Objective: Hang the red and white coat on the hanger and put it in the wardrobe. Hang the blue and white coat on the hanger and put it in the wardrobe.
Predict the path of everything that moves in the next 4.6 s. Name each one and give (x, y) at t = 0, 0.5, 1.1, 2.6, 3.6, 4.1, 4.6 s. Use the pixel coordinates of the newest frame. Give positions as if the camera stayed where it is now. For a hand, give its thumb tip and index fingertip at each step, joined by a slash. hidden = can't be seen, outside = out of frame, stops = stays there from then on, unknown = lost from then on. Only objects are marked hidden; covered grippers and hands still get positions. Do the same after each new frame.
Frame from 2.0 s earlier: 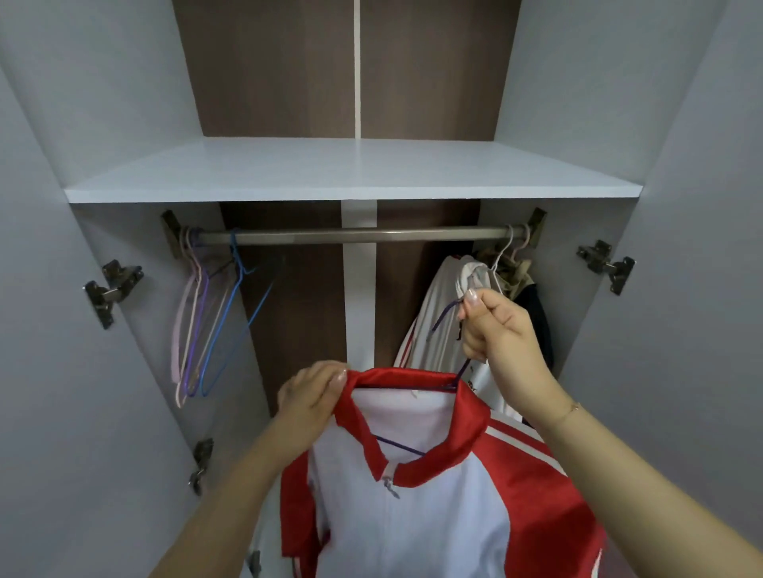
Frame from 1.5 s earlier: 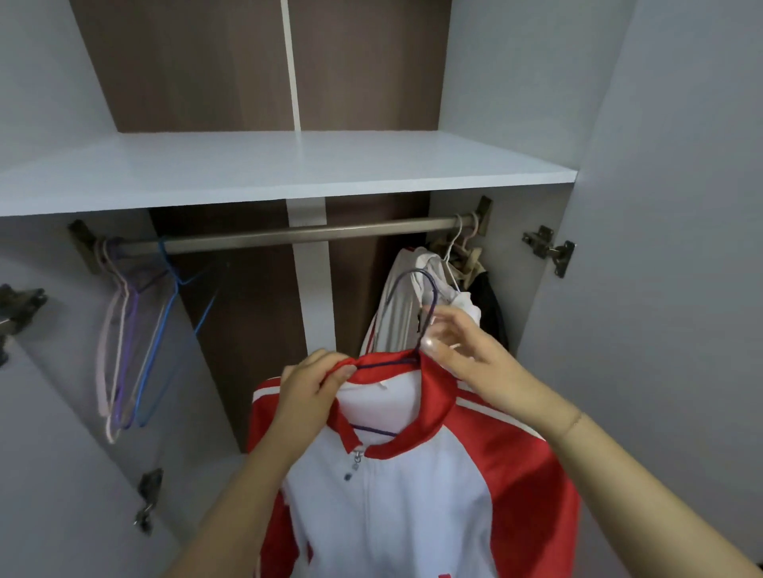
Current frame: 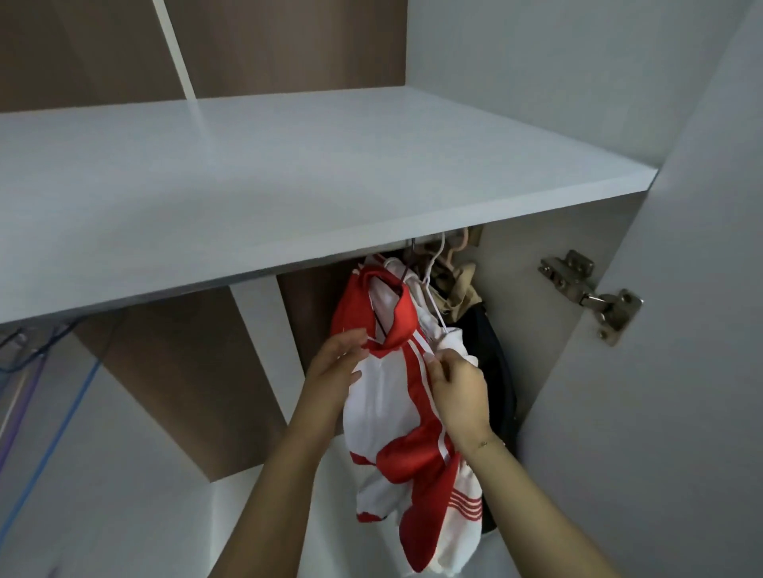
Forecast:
red and white coat: (397, 411) (399, 388) stops
dark purple hanger: (411, 256) (376, 303) stops
left hand: (368, 347)/(370, 330) (357, 529)/(376, 506) unknown
right hand: (431, 354)/(430, 374) (461, 576)/(444, 564) unknown

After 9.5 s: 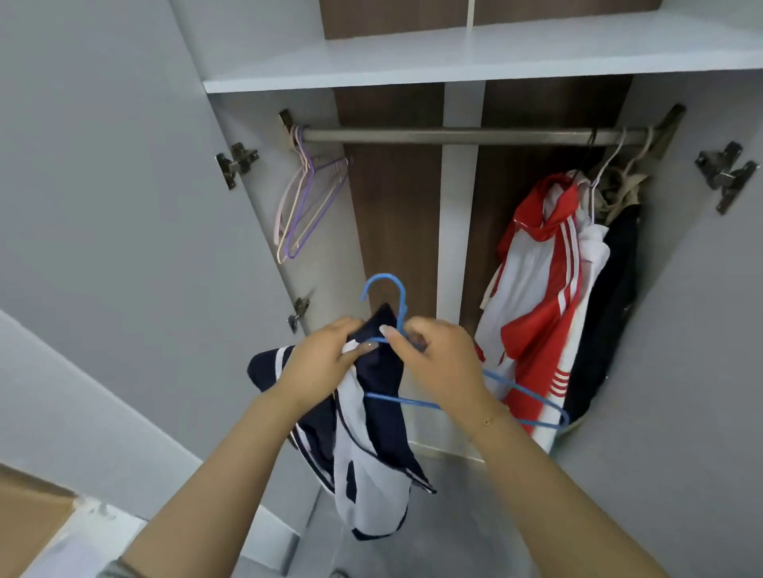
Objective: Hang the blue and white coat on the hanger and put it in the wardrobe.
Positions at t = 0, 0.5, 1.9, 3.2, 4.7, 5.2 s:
navy blue and white coat: (352, 429) (345, 418) (348, 443) (410, 284) (444, 112) (443, 127)
blue hanger: (411, 369) (346, 245) (318, 326) (390, 131) (451, 18) (441, 6)
left hand: (373, 339)/(369, 340) (284, 254)/(305, 268) (276, 318)/(279, 318) (336, 129)/(316, 172) (430, 36)/(422, 40) (418, 34)/(417, 44)
right hand: (390, 326)/(408, 353) (395, 414)/(408, 368) (418, 330)/(415, 289) (478, 114)/(463, 106) (495, 14)/(485, 11) (475, 35)/(478, 47)

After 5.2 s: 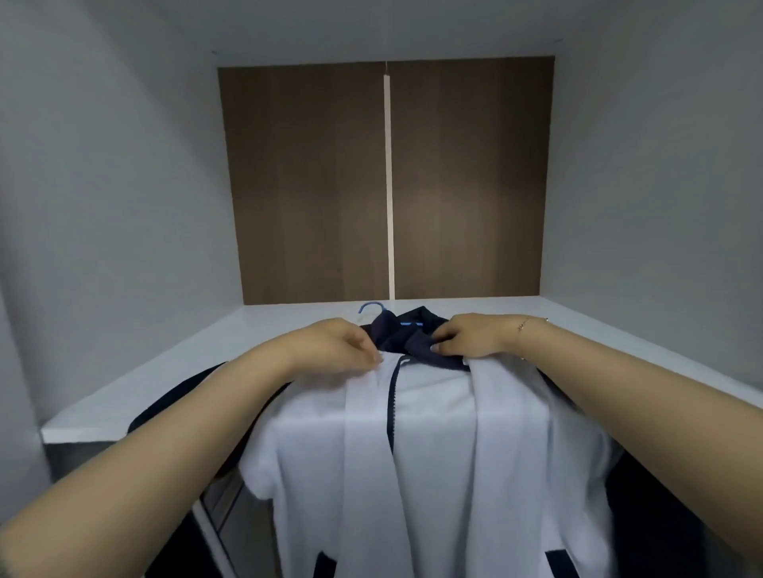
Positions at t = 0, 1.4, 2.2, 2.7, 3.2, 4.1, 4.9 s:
navy blue and white coat: (417, 453) outside (428, 342) (427, 354) (435, 369) (433, 489) (432, 466)
blue hanger: (393, 322) (386, 353) (424, 195) (417, 285) (426, 305) (431, 344) (431, 344)
left hand: (379, 358)/(377, 365) (344, 375)/(337, 391) (387, 213)/(371, 213) (390, 300)/(376, 294) (387, 303)/(381, 300) (428, 552)/(439, 523) outside
right hand: (432, 346)/(431, 350) (458, 385)/(468, 426) (461, 198)/(476, 204) (445, 296)/(457, 278) (467, 313)/(461, 310) (502, 564)/(476, 531) outside

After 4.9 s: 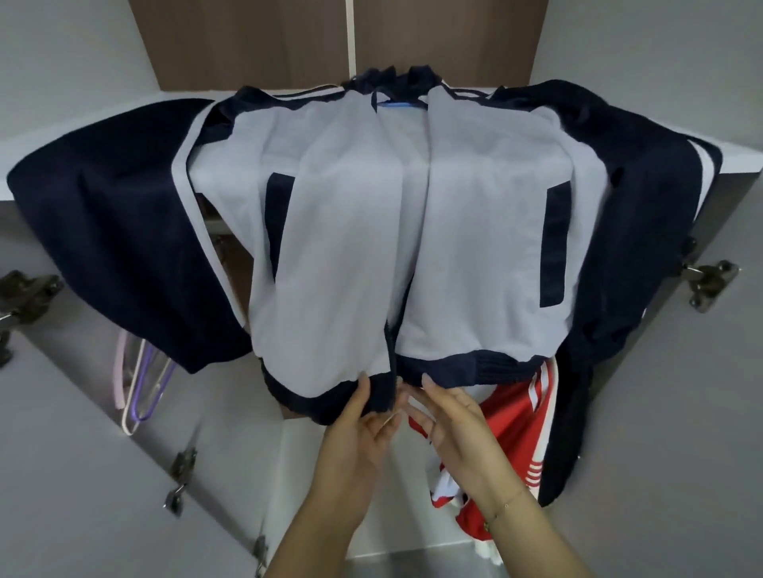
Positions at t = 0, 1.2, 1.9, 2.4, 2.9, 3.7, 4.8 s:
navy blue and white coat: (393, 238) (412, 286) (411, 280) (401, 277) (389, 283) (365, 307) (398, 298)
left hand: (372, 377)/(388, 372) (422, 462)/(415, 420) (435, 467)/(425, 435) (414, 474)/(413, 447) (387, 466)/(385, 461) (413, 348)/(382, 326) (401, 271)/(406, 272)
right hand: (421, 381)/(406, 383) (468, 479)/(462, 467) (460, 472)/(453, 466) (439, 462)/(423, 486) (421, 430)/(411, 460) (419, 282)/(401, 310) (447, 148)/(437, 166)

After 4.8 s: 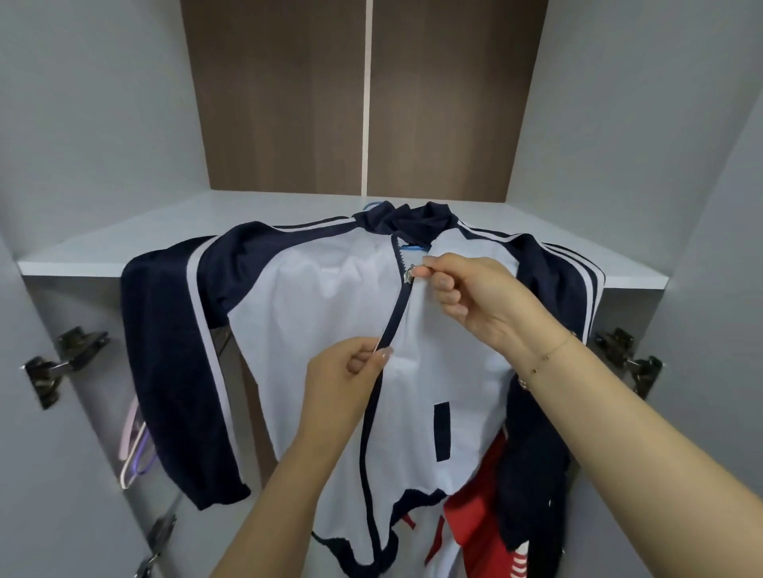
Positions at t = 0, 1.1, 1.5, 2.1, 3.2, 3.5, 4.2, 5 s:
navy blue and white coat: (381, 369) (389, 369) (384, 379) (397, 363) (402, 408) (400, 490) (444, 563) (448, 436)
blue hanger: (408, 244) (408, 244) (408, 244) (408, 244) (479, 286) (457, 379) (453, 432) (465, 324)
left hand: (387, 348)/(390, 349) (417, 293)/(422, 301) (387, 362)/(383, 371) (416, 262)/(410, 268) (367, 275)/(374, 288) (325, 340)/(326, 352) (413, 408)/(397, 434) (399, 402)/(410, 385)
right hand: (422, 262)/(415, 274) (420, 271)/(423, 282) (443, 210)/(440, 210) (447, 200)/(443, 207) (447, 168)/(423, 186) (447, 284)/(428, 311) (504, 493)/(511, 502) (468, 368)/(462, 378)

